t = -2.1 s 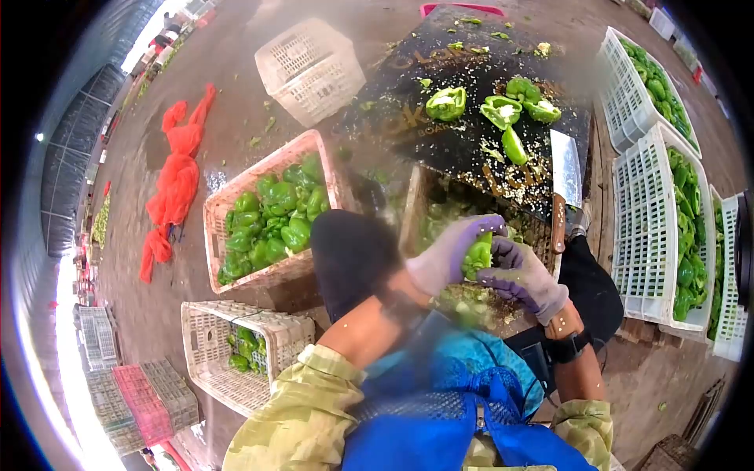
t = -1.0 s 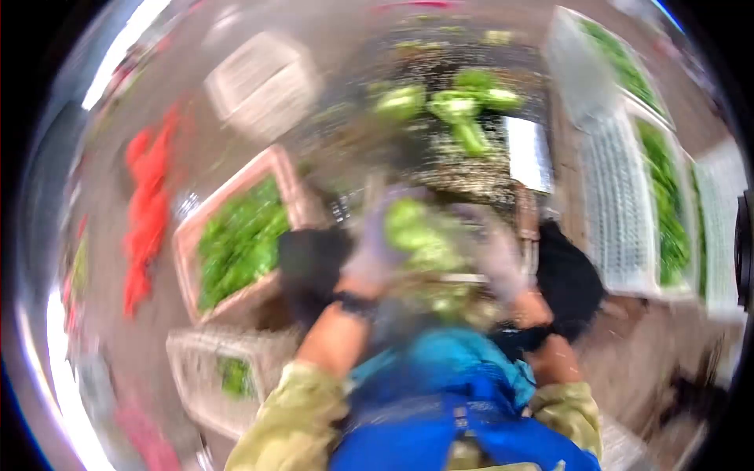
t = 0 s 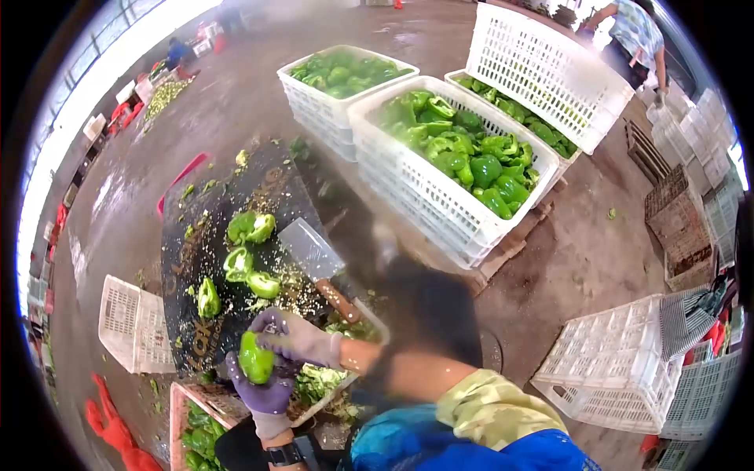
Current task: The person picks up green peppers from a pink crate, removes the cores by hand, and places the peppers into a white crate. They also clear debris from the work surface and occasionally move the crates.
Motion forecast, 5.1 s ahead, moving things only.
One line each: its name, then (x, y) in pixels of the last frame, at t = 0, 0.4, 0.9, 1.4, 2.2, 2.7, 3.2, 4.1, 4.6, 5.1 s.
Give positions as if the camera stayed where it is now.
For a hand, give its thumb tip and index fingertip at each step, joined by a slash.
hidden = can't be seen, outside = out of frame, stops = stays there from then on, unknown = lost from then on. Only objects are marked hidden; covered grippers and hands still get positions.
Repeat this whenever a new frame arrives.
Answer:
green pepper half: (254, 358) (461, 165) (476, 152) (476, 152) hidden hidden hidden hidden hidden hidden
green pepper half: (264, 285) (264, 285) (264, 285) (264, 285) (264, 285) (243, 295) (225, 348) (219, 340) (222, 354) (225, 357)
left hand: (245, 359)/(253, 336) (244, 342)/(260, 321) (248, 330)/(262, 316) (246, 340)/(253, 318) (201, 343)/(210, 330) (210, 338)/(223, 326) (202, 345)/(217, 324) (203, 354)/(213, 323) (210, 365)/(204, 340) (201, 351)/(211, 332)
right hand: (259, 334)/(259, 325) (491, 154)/(492, 134) (537, 175)/(535, 168) (532, 171)/(536, 159) (279, 324)/(261, 306) (244, 316)/(247, 291) (231, 371)/(226, 353) (224, 354)/(231, 344) (231, 359)/(229, 343) (227, 369)/(222, 356)

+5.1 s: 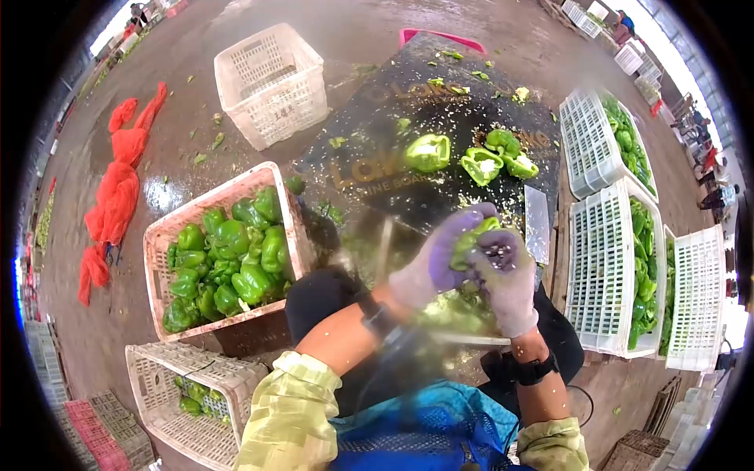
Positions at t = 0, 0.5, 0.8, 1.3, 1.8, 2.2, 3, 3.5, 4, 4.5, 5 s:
green pepper half: (472, 241) (493, 222) (498, 224) hidden hidden hidden hidden hidden hidden hidden hidden
green pepper half: (481, 165) (481, 165) (481, 165) (481, 165) (481, 165) (479, 167) (457, 254) (449, 230) (473, 252) (617, 233) hidden
left hand: (472, 214)/(493, 210) (479, 215)/(487, 188) (442, 177)/(477, 174) (455, 191)/(480, 190) (443, 170)/(455, 171) (433, 171)/(446, 169) (460, 226)/(477, 227) (451, 208)/(448, 191) (434, 183)/(474, 192) (461, 187)/(497, 193) (453, 181)/(474, 184)
right hand: (473, 256)/(484, 243) (482, 243)/(499, 211) (527, 233)/(503, 211) (670, 315)/(674, 306) (519, 179)/(503, 159) (483, 184)/(484, 158) (458, 280)/(456, 253) (466, 273)/(483, 231) (504, 243)/(476, 227) (624, 247)/(613, 237) (610, 208)/(608, 197)

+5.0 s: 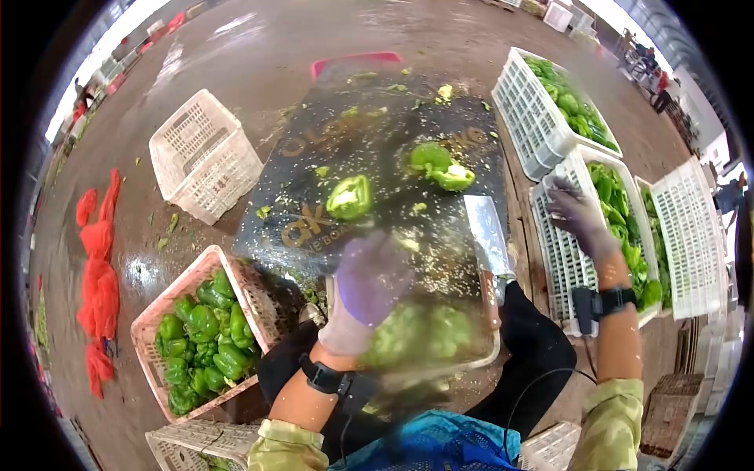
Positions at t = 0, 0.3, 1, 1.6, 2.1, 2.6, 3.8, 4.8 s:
green pepper half: (454, 177) (442, 178) (395, 279) (364, 284) (439, 278) (467, 286) hidden hidden
green pepper half: (349, 197) (349, 197) (349, 197) (349, 197) (349, 197) (349, 197) (364, 274) (402, 334)
left hand: (356, 241)/(382, 234) (333, 231)/(360, 221) (378, 269)/(401, 250) (336, 261)/(366, 248) (327, 254)/(365, 243) (401, 271)/(430, 256) (332, 246)/(369, 245) (81, 325)/(84, 319)
right hand: (556, 199)/(553, 185) (461, 183)/(448, 171) (409, 306)/(402, 273) (406, 335)/(410, 305) (470, 298)/(445, 268) (494, 299)/(495, 263) (364, 296)/(379, 244) (429, 367)/(432, 312)

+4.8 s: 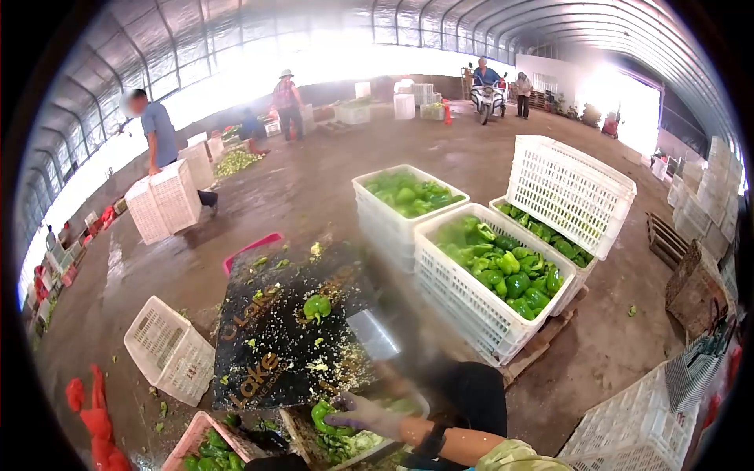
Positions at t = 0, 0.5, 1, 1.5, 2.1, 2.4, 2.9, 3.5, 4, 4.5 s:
green pepper half: (329, 418) (326, 395) (359, 400) (326, 405) (330, 421) (339, 421) (335, 420) (319, 412) (328, 411) (328, 411)
left hand: (107, 460)/(108, 459) (228, 379)/(240, 371) (152, 393)/(166, 386) (151, 427)/(167, 425) (322, 408)/(334, 395) (328, 401)/(351, 391) (320, 403)/(331, 395) (296, 404)/(301, 390) (304, 402)/(318, 393) (314, 412)/(302, 395)
right hand: (324, 418)/(334, 395) (323, 402)/(333, 381) (363, 406)/(379, 373) (323, 413)/(345, 380) (342, 434)/(337, 404) (350, 438)/(344, 430) (339, 430)/(338, 406) (328, 424)/(323, 392) (334, 406)/(323, 394) (347, 425)/(338, 392)

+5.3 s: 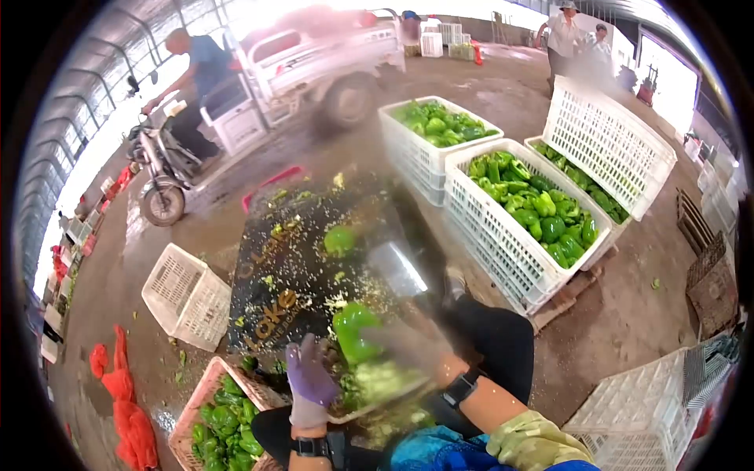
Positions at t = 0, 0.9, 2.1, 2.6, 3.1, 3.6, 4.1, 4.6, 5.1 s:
green pepper half with stem: (341, 240) (341, 240) (318, 326) (317, 328) (323, 331) (321, 329) (284, 319) (357, 297) (333, 327)
left hand: (292, 349)/(304, 332) (266, 321)/(276, 311) (277, 325)/(288, 314) (290, 336)/(290, 310) (295, 353)/(289, 313) (290, 343)/(282, 318) (233, 319)/(250, 301) (260, 318)/(283, 304) (270, 319)/(291, 304)
right hand: (364, 333)/(355, 326) (337, 264)/(340, 228) (305, 346)/(282, 333) (291, 365)/(272, 337) (296, 366)/(284, 339) (295, 357)/(297, 332) (316, 350)/(306, 327) (319, 298)/(303, 296) (317, 309)/(310, 309)

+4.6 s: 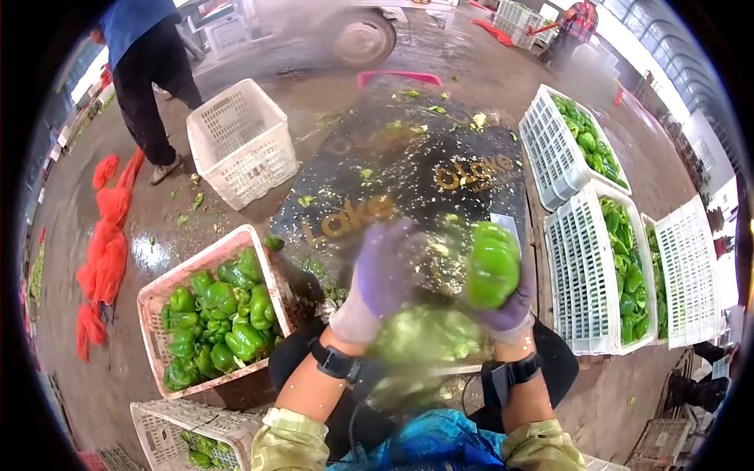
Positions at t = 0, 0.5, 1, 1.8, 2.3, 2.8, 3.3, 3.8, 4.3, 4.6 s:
green pepper half with stem: (491, 265) (432, 275) (493, 276) hidden hidden hidden hidden hidden hidden hidden
whole green pepper: hidden hidden hidden hidden (236, 335) (242, 333) (376, 223) (415, 243) (409, 250) (406, 253)
cleaver with wooden handle: (507, 233) (507, 233) (507, 233) (507, 233) (507, 233) (507, 233) (509, 256) (510, 247) (452, 270) (440, 262)
left hand: (385, 231)/(415, 226) (397, 239)/(422, 231) (395, 234)/(411, 239) (326, 211)/(342, 198) (240, 343)/(227, 316) (247, 347)/(224, 315) (388, 256)/(354, 196) (423, 272)/(386, 218) (415, 278)/(390, 233) (413, 277)/(380, 234)
right hand: (497, 261)/(469, 241) (460, 260)/(442, 250) (518, 264)/(499, 254) (427, 287)/(426, 267) (428, 285)/(426, 263) (492, 278)/(503, 253) (501, 295)/(520, 266) (518, 286)/(527, 259) (484, 320)/(487, 294) (471, 307)/(473, 285)

